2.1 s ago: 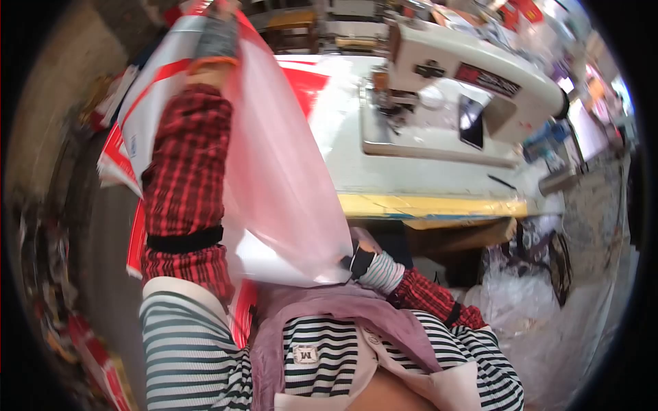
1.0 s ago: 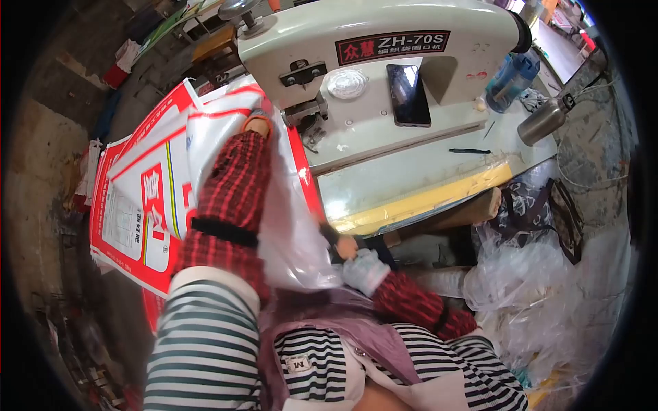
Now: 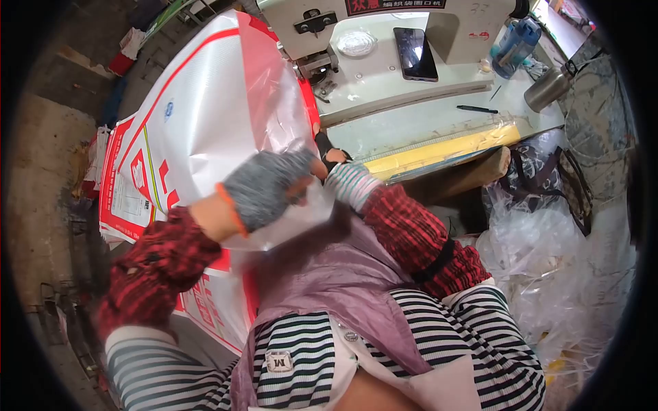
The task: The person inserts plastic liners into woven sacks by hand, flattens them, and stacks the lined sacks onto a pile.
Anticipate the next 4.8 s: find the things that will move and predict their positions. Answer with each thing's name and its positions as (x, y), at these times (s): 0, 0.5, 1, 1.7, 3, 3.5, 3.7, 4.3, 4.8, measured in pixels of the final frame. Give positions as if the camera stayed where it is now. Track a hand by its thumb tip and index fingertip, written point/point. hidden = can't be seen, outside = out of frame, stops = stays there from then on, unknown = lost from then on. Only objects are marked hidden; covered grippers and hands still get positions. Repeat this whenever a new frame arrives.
red and white woven sack with plastic liner: (211, 144) (224, 156) (218, 131) (228, 104) (214, 130) (214, 134) (215, 132) (220, 134) (220, 135)
left hand: (310, 201)/(316, 191) (320, 273)/(314, 273) (324, 233)/(321, 231) (276, 217)/(271, 208) (294, 154)/(291, 160) (270, 196)/(262, 181) (273, 186)/(265, 170) (308, 155)/(301, 154) (330, 174)/(336, 165)
right hand: (318, 163)/(323, 131) (330, 181)/(329, 178) (314, 138)/(314, 134) (331, 169)/(328, 142) (314, 152)/(322, 123) (326, 199)/(325, 200) (333, 202)/(327, 200) (317, 196)/(318, 185) (336, 192)/(322, 160)

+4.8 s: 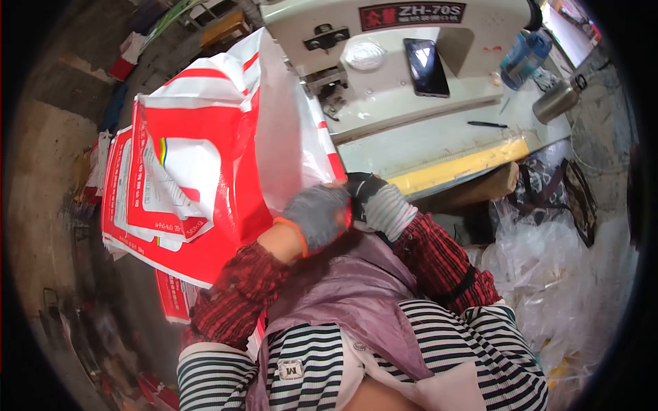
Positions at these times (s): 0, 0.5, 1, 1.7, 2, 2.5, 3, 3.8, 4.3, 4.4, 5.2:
red and white woven sack with plastic liner: (226, 159) (226, 138) (166, 76) (171, 200) (158, 242) (148, 258) (167, 284) (215, 312) (149, 299) stops
red and white woven sack with plastic liner: (123, 211) (123, 211) (123, 211) (123, 211) (123, 211) (123, 211) (123, 211) (123, 211) (131, 224) (124, 212) (157, 175)
left hand: (343, 202)/(349, 191) (157, 74)/(147, 90) (78, 179)/(73, 164) (190, 270)/(189, 264) (201, 281)/(202, 270) (150, 279)/(156, 276) (250, 346)/(257, 343) (258, 367)/(259, 371) (179, 269)/(173, 266) (200, 214)/(189, 207) (195, 191)/(190, 194)
right hand: (347, 216)/(333, 184) (332, 207)/(340, 203) (324, 154)/(330, 153) (310, 190)/(314, 188) (301, 277)/(304, 256) (282, 308)/(281, 296) (261, 171)/(267, 168) (260, 251)/(263, 248) (291, 253)/(290, 253) (296, 262)/(295, 262) (268, 182)/(278, 186)

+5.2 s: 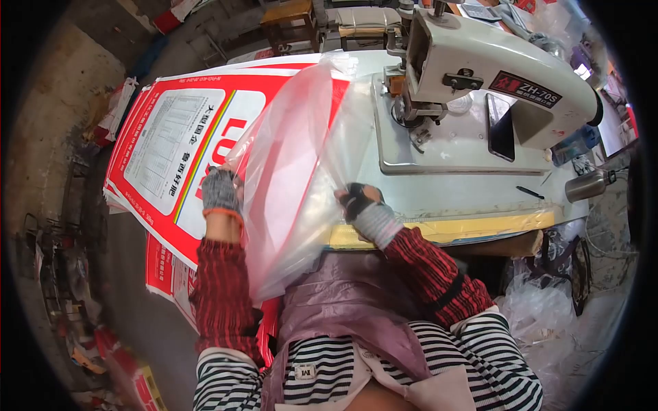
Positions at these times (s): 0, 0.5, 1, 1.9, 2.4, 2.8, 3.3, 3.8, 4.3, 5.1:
red and white woven sack with plastic liner: (231, 149) (237, 180) (232, 170) (236, 209) (191, 201) (185, 221) (177, 236) (183, 241) (251, 187) (296, 180)
left hand: (245, 175)/(237, 176) (232, 268)/(221, 273) (163, 260)/(172, 263) (268, 281)/(258, 268) (237, 249)/(222, 242) (147, 281)/(141, 277) (115, 360)/(108, 340) (107, 372)/(116, 364) (186, 57)/(189, 60) (362, 135)/(363, 128)
right hand: (339, 192)/(344, 198) (324, 231)/(321, 228) (338, 158)/(335, 142) (366, 228)/(359, 212) (282, 213)/(272, 204) (332, 262)/(318, 254) (334, 259)/(320, 251) (348, 262)/(335, 256) (369, 293)/(365, 280) (416, 283)/(420, 281)

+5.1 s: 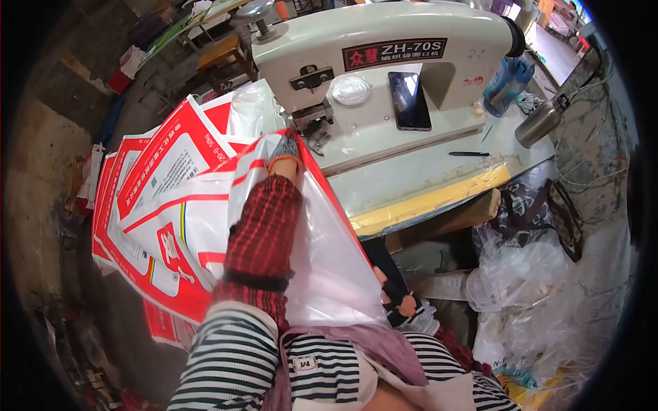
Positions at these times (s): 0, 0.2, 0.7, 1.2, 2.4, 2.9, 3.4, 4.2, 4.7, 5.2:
red and white woven sack with plastic liner: (231, 211) (217, 191) (217, 202) (219, 209) (204, 160) (218, 190) (208, 164) (224, 164) (227, 178) (220, 186)
left hand: (288, 153)/(289, 146) (285, 134)/(285, 133) (255, 268)/(252, 259) (277, 297)/(268, 278) (277, 223)/(285, 207) (311, 313)/(309, 305) (319, 276)/(304, 272) (333, 280)/(338, 275) (339, 279)/(334, 272) (285, 233)/(277, 219)
right hand: (361, 279)/(366, 276) (359, 269)/(363, 269) (312, 197)/(310, 177) (325, 219)/(326, 218) (313, 192)/(316, 179) (303, 214)/(301, 197) (317, 191)/(307, 173) (320, 233)/(323, 232) (316, 185)/(314, 181) (320, 260)/(310, 249)

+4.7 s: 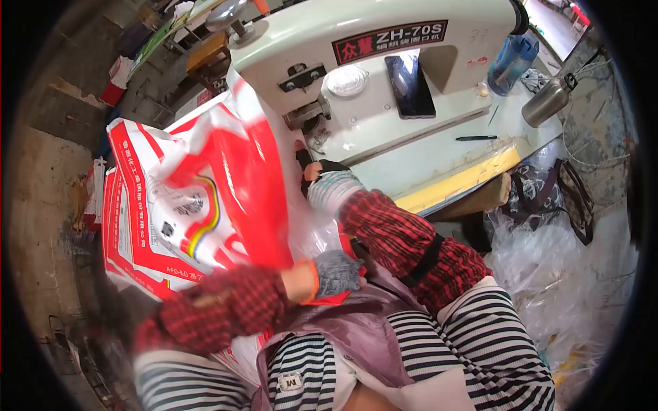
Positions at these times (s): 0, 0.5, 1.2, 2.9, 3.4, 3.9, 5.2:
red and white woven sack with plastic liner: (226, 190) (220, 205) (223, 214) (180, 184) (195, 200) (178, 261) (170, 348)
red and white woven sack with plastic liner: (125, 236) (125, 236) (125, 236) (125, 236) (125, 236) (125, 236) (137, 292)
left hand: (351, 283)/(346, 274) (293, 239)/(283, 225) (302, 224)/(287, 220) (132, 294)/(117, 291) (157, 276)/(167, 277) (256, 344)/(255, 339) (184, 309)/(178, 304)
right hand: (319, 186)/(317, 182) (330, 266)/(319, 255) (331, 272)/(320, 258) (311, 200)/(316, 197) (292, 262)/(288, 256) (275, 203)/(259, 187) (269, 295)/(272, 288)

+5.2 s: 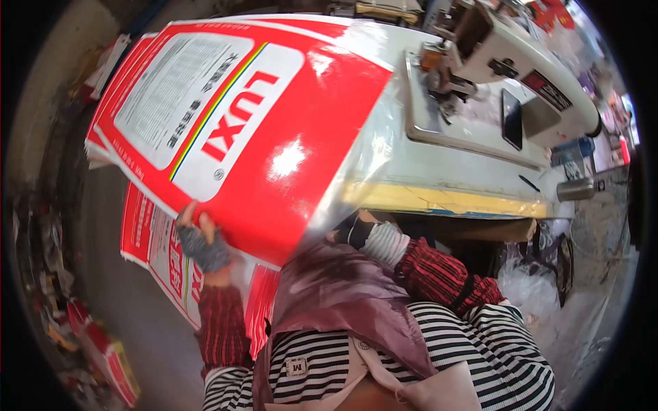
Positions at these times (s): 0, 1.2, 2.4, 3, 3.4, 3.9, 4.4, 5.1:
red and white woven sack with plastic liner: (247, 128) (308, 116) (248, 174) (168, 212) (212, 215) (358, 131) (373, 86) (380, 128)
left hand: (202, 212)/(196, 202) (319, 210)/(297, 210) (279, 287)/(271, 264) (144, 298)/(136, 283) (27, 249)/(34, 249) (414, 82)/(411, 87) (404, 71)/(399, 72) (426, 278)/(416, 245)
right hand: (335, 233)/(331, 227) (373, 201)/(377, 199) (384, 106)/(377, 94) (384, 196)/(374, 190) (407, 221)/(398, 204) (439, 258)/(436, 248) (433, 222)/(425, 205) (426, 172)/(424, 152)

